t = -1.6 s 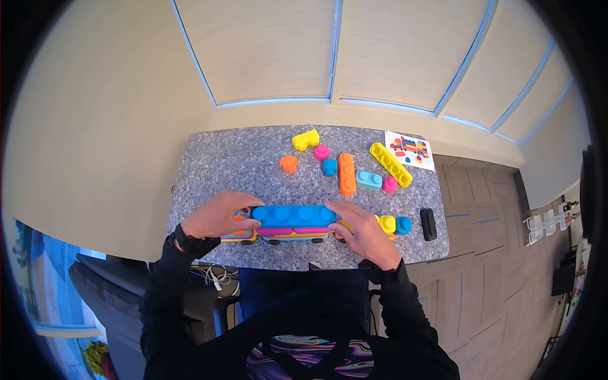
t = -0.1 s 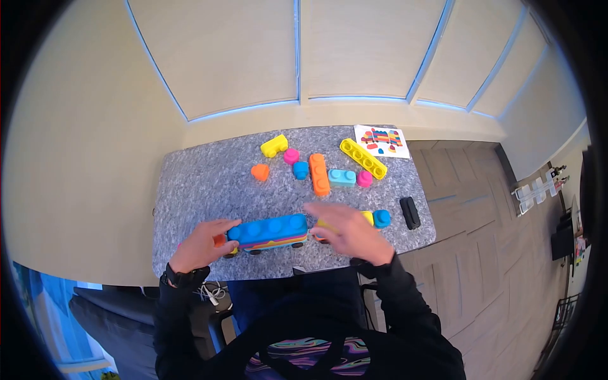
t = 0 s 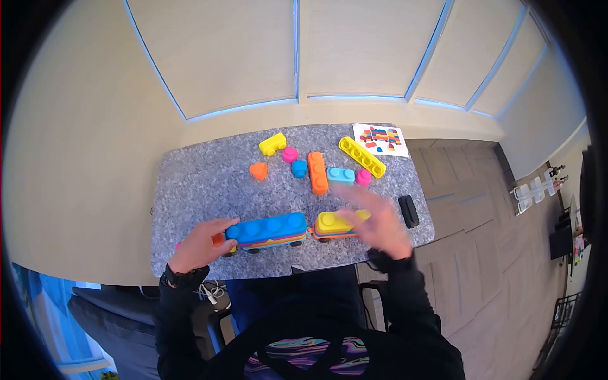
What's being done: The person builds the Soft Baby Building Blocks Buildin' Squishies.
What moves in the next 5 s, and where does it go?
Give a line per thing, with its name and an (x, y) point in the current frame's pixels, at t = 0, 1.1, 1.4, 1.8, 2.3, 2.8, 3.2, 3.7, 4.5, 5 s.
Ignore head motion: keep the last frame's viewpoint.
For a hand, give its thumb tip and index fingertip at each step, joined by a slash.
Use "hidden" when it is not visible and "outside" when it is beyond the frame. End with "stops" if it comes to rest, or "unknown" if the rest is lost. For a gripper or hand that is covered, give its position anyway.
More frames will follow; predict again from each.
long yellow four-stud block: (362, 157) (372, 146) (358, 197) (364, 206) (357, 214) stops
small orange block: (258, 171) (258, 171) (258, 171) (258, 171) (258, 171) (258, 171) (258, 171) (258, 171) (260, 167) (221, 223)
left hand: (234, 243)/(237, 219) (233, 226)/(224, 201) (308, 218)/(304, 180) (337, 215)/(330, 184) (332, 228)/(335, 201) (332, 225)/(332, 200) (332, 227)/(332, 205) (314, 204)/(315, 177) (262, 175)/(262, 159) (228, 234)/(230, 211)
right hand: (343, 208)/(340, 189) (393, 164)/(397, 153) (395, 210)/(400, 191) (396, 222)/(401, 198) (389, 223)/(388, 200) stops

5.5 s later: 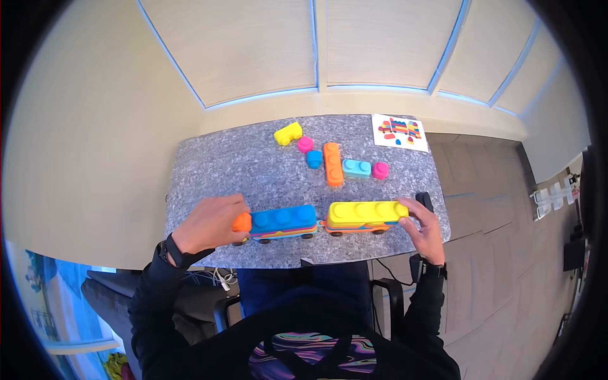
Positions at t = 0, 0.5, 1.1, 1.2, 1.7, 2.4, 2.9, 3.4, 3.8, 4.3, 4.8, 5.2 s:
long yellow four-stud block: (368, 211) (370, 212) (372, 212) (374, 212) (393, 207) (392, 209) (387, 220) (389, 219) (397, 223) stops
light blue two-stud block: (356, 168) (356, 168) (356, 168) (356, 168) (357, 169) (382, 181) (378, 206) stops
small pink block: (380, 171) (380, 171) (380, 171) (380, 171) (380, 171) (380, 171) (380, 171) (380, 171) (380, 171) (398, 171) (410, 207) (409, 209)
left hand: (247, 237)/(245, 216) (248, 237)/(243, 217) (336, 174)/(331, 153) (353, 165)/(351, 150) (341, 177)/(343, 162) (374, 192)/(361, 171) (371, 222)/(371, 197) (376, 218)/(381, 195) (373, 221)/(379, 196) (357, 222)/(374, 192) stops
right hand: (401, 218)/(399, 200) (399, 219)/(399, 199) (399, 219)/(399, 197) (400, 219)/(400, 197) (405, 219)/(405, 197) (404, 219)/(404, 198) (403, 220)/(402, 198) (403, 218)/(402, 197) (391, 173)/(393, 159) (393, 180)/(395, 160) (405, 218)/(403, 191) (402, 220)/(401, 193)

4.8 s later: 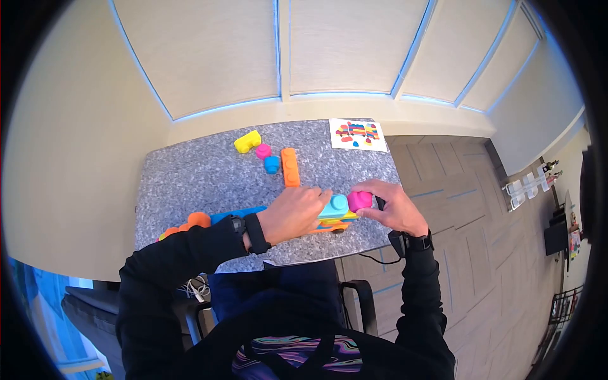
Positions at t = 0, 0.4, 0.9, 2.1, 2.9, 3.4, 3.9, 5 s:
light blue two-stud block: (334, 206) (335, 206) (321, 172) stops
small pink block: (360, 200) (359, 202) (351, 171) stops
colorful toy block train: (245, 212) (245, 212) (245, 212) (245, 228) (244, 198) stops
left hand: (315, 217)/(326, 191) (315, 217)/(323, 194) (310, 213)/(317, 163) (178, 250)/(163, 234) (179, 225)/(166, 210) (174, 223)/(160, 209) (212, 241)/(215, 254) (225, 242)/(225, 257)
right hand: (358, 212)/(354, 186) (356, 215)/(352, 189) (356, 218)/(354, 179) (336, 226)/(343, 212) (336, 200)/(347, 187) (336, 198)/(347, 183) (293, 225)/(297, 240) (285, 229)/(290, 243)

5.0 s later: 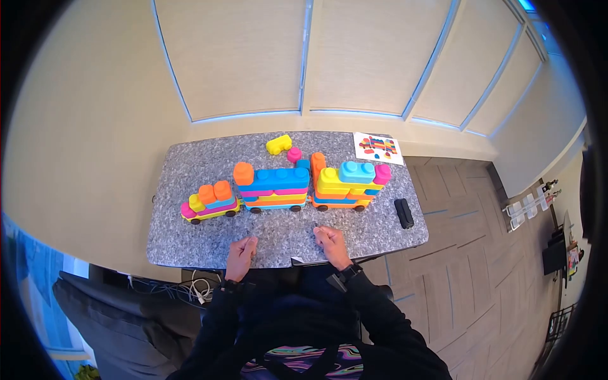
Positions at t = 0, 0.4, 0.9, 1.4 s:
right hand: (315, 227)/(319, 241) (313, 228)/(318, 241) (312, 228)/(316, 242) (338, 235)/(346, 238)

